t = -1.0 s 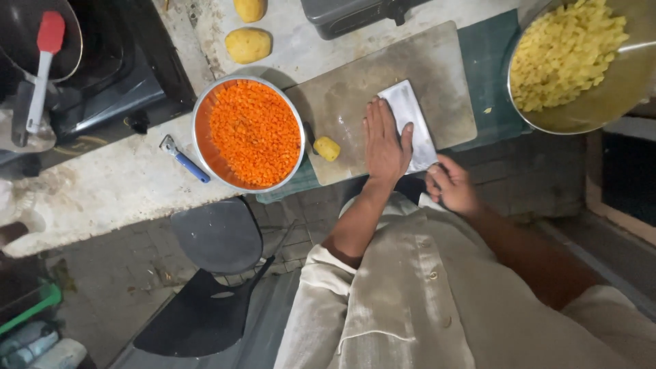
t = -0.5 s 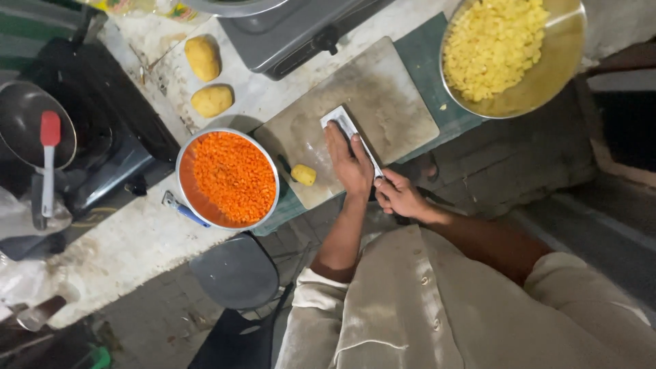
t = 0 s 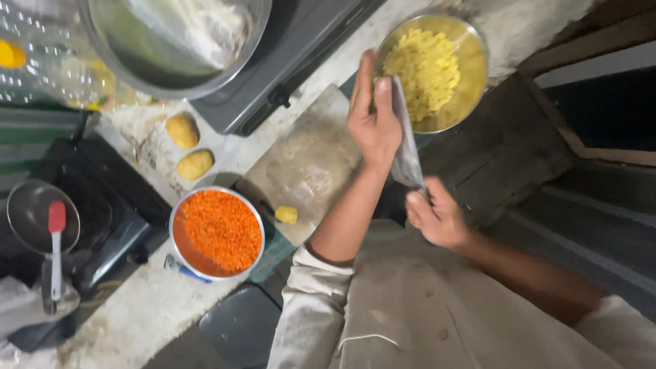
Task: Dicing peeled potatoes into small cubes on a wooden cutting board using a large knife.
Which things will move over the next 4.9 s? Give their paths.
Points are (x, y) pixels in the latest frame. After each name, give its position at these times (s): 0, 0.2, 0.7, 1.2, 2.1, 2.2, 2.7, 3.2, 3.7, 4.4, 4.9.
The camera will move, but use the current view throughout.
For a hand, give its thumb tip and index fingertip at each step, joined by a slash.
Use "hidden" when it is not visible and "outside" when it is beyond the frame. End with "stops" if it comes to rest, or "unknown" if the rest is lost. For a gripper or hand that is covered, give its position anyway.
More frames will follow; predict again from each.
steel cleaver: (406, 138) (455, 152) (546, 110) (457, 114) (593, 100) (586, 102) (513, 85) (383, 153) (393, 165) (335, 169) (343, 180)
whole peeled potato: (195, 164) (195, 164) (195, 164) (195, 164) (195, 164) (195, 164) (195, 164) (195, 164) (199, 153) (319, 185) (326, 183)
handful of diced potato: (377, 92) (423, 56) hidden hidden hidden hidden hidden hidden hidden hidden hidden
left hand: (382, 85)/(371, 64) (433, 47)/(443, 40) (461, 69)/(437, 79) (326, 155)/(328, 148) (393, 141)/(394, 136) (395, 138)/(392, 137) (401, 135)/(408, 114) (205, 168)/(186, 159) (212, 164)/(195, 142) (339, 195)/(325, 181) (336, 195)/(333, 181)
right hand: (412, 197)/(416, 200) (466, 209)/(468, 219) (519, 181)/(523, 181) (462, 177)/(477, 177) (555, 179)/(562, 175) (551, 176)/(558, 175) (506, 144)/(521, 139) (420, 199)/(419, 192) (424, 204)/(424, 197) (370, 195)/(370, 183) (380, 205)/(379, 191)

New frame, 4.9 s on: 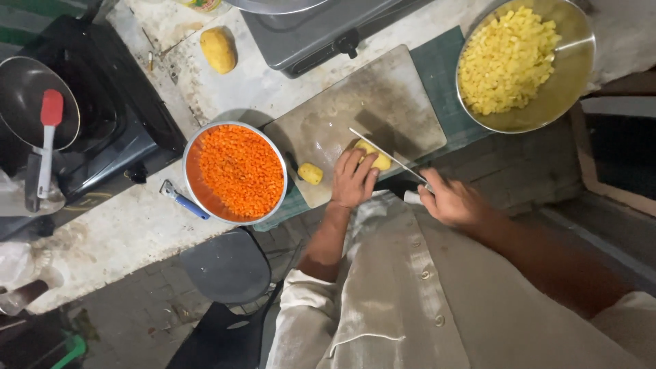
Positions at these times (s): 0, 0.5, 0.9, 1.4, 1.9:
steel cleaver: (388, 157) (389, 164) (375, 146) (363, 133) (381, 161)
right hand: (422, 194)/(423, 178) (431, 207)/(433, 200) (405, 160)/(411, 199) (399, 166)/(401, 158) (426, 200)/(428, 194)

